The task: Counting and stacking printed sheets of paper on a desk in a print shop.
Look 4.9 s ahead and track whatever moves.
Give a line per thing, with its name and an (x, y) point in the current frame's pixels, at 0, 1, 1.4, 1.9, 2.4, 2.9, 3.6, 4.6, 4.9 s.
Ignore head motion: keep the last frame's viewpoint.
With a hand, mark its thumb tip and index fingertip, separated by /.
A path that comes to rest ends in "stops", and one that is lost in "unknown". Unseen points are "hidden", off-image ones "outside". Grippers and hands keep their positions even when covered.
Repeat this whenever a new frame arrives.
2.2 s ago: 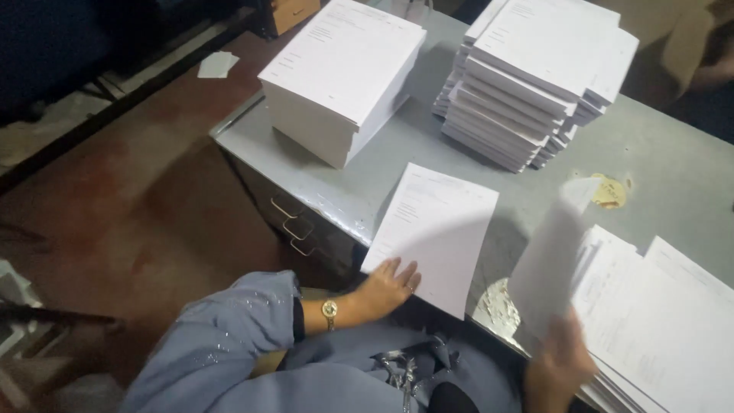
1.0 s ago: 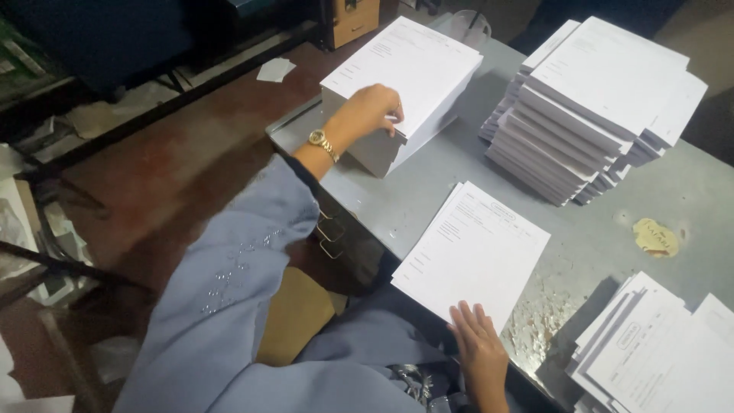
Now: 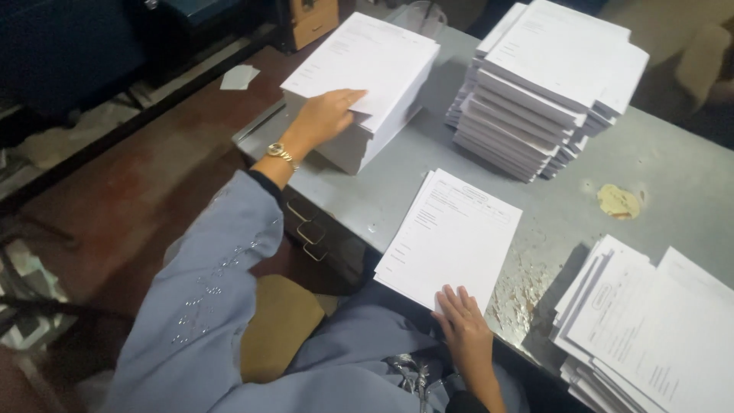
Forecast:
bundle of printed sheets: (450, 244) (450, 244) (450, 244) (450, 244) (450, 244) (450, 244) (451, 251) (451, 309) (493, 237)
thin batch of printed sheets: (362, 69) (420, 184) (413, 185) (411, 188) (412, 185) (416, 167) hidden hidden hidden
left hand: (347, 112)/(365, 92) (416, 171)/(424, 168) (395, 211)/(393, 207) (384, 207)/(382, 208) (396, 256)/(409, 214) (378, 195)/(379, 191) (392, 263)/(393, 260) (388, 292)/(389, 281) (420, 243)/(408, 228)
right hand: (435, 313)/(438, 295) (426, 258)/(453, 233) (444, 253)/(456, 243) (415, 278)/(429, 251) (400, 271)/(422, 239) (433, 284)/(435, 265) (437, 319)/(432, 313) (503, 358)/(510, 346) (519, 305)/(529, 311)

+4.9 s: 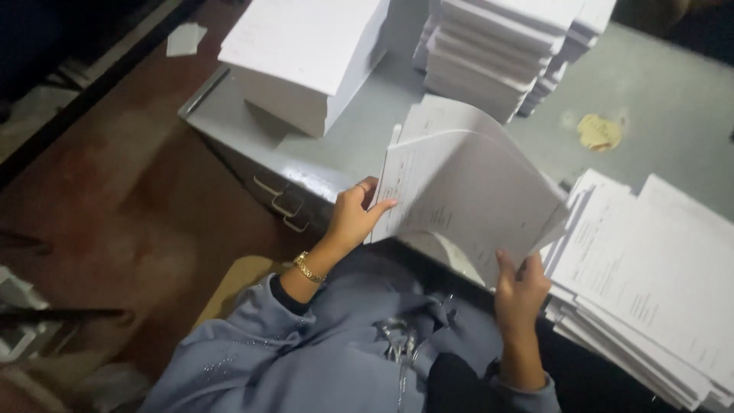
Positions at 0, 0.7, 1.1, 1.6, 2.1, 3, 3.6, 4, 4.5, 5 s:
bundle of printed sheets: (470, 189) (458, 196) (456, 195) (463, 201) (450, 196) (453, 201) (455, 200) (457, 201) (459, 193) (451, 202)
left hand: (396, 204)/(382, 190) (401, 193)/(394, 168) (399, 185)/(393, 173) (400, 190)/(392, 176) (402, 186)/(388, 180) (403, 192)/(390, 182) (405, 187)/(388, 182) (402, 192)/(391, 178) (401, 187)/(388, 180) (360, 141)/(404, 169)
right hand: (502, 253)/(512, 258) (493, 225)/(514, 216) (439, 198)/(515, 177) (400, 190)/(406, 148) (469, 207)/(502, 161) (482, 236)/(520, 218) (477, 231)/(519, 216) (479, 236)/(504, 223) (487, 235)/(502, 229) (471, 242)/(480, 244)

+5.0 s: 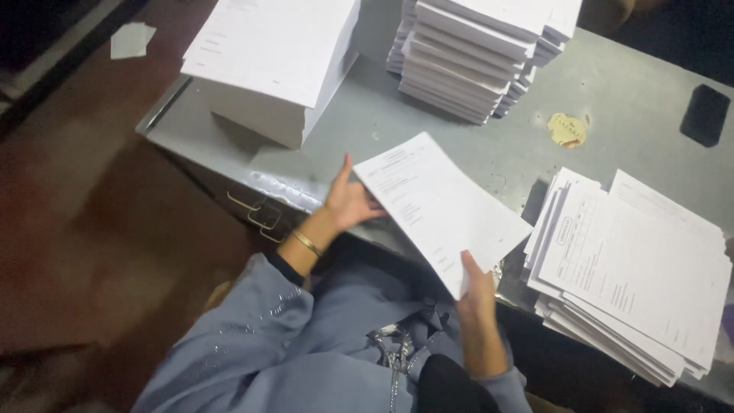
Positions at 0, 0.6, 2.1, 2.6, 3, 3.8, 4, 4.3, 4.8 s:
bundle of printed sheets: (442, 209) (416, 233) (428, 253) (429, 250) (429, 251) (444, 220) (442, 212) (430, 201) (434, 191)
left hand: (345, 152)/(389, 177) (391, 220)/(389, 206) (392, 247)/(376, 232) (388, 245)/(371, 229) (389, 258)/(371, 234) (438, 209)/(437, 197) (440, 216)/(445, 215) (440, 207)/(446, 215) (437, 211)/(447, 204)
right hand: (462, 247)/(469, 246) (477, 263)/(458, 263) (450, 276)/(468, 266) (459, 274)/(474, 270) (453, 278)/(465, 277) (463, 240)/(471, 239) (498, 227)/(465, 217) (465, 228)/(452, 212) (417, 243)/(463, 213)

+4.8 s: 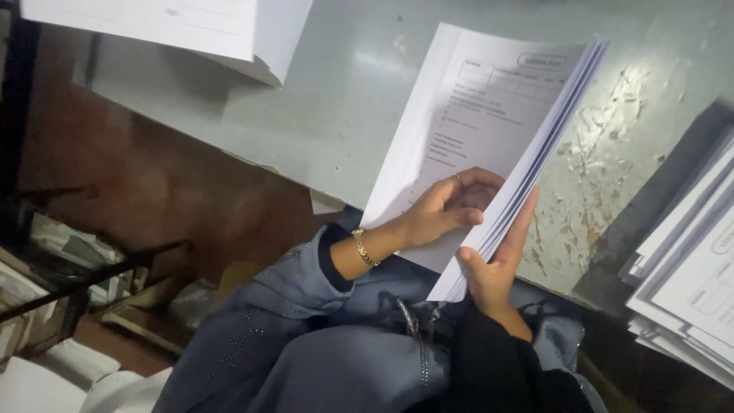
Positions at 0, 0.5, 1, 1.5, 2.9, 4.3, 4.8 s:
left hand: (485, 214)/(508, 183) (472, 191)/(480, 130) (489, 225)/(507, 188) (485, 218)/(505, 183) (478, 207)/(505, 177) (494, 226)/(515, 189) (492, 220)/(514, 183)
right hand: (451, 246)/(537, 190) (461, 249)/(544, 188) (467, 249)/(546, 193) (464, 247)/(542, 190) (466, 247)/(544, 188) (476, 246)/(551, 192) (478, 246)/(552, 193)

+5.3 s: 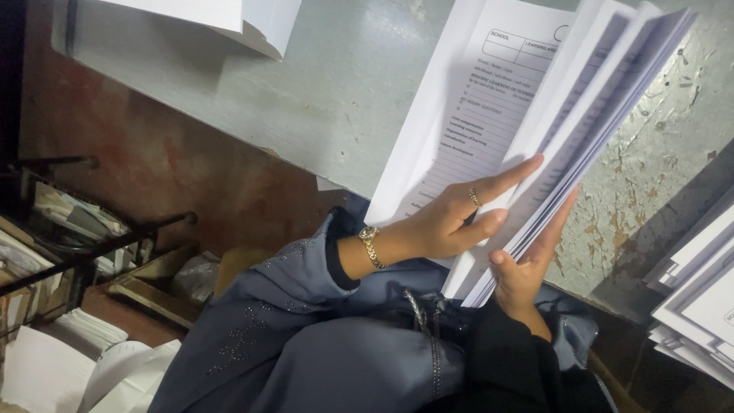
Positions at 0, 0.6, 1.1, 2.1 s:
bundle of printed sheets: (528, 147) (528, 147) (527, 146) (514, 175)
left hand: (507, 213)/(541, 167) (511, 215)/(540, 164) (512, 224)/(542, 189) (507, 217)/(537, 168)
right hand: (487, 247)/(579, 189) (491, 246)/(582, 189) (492, 245)/(581, 192) (587, 288)/(645, 232)

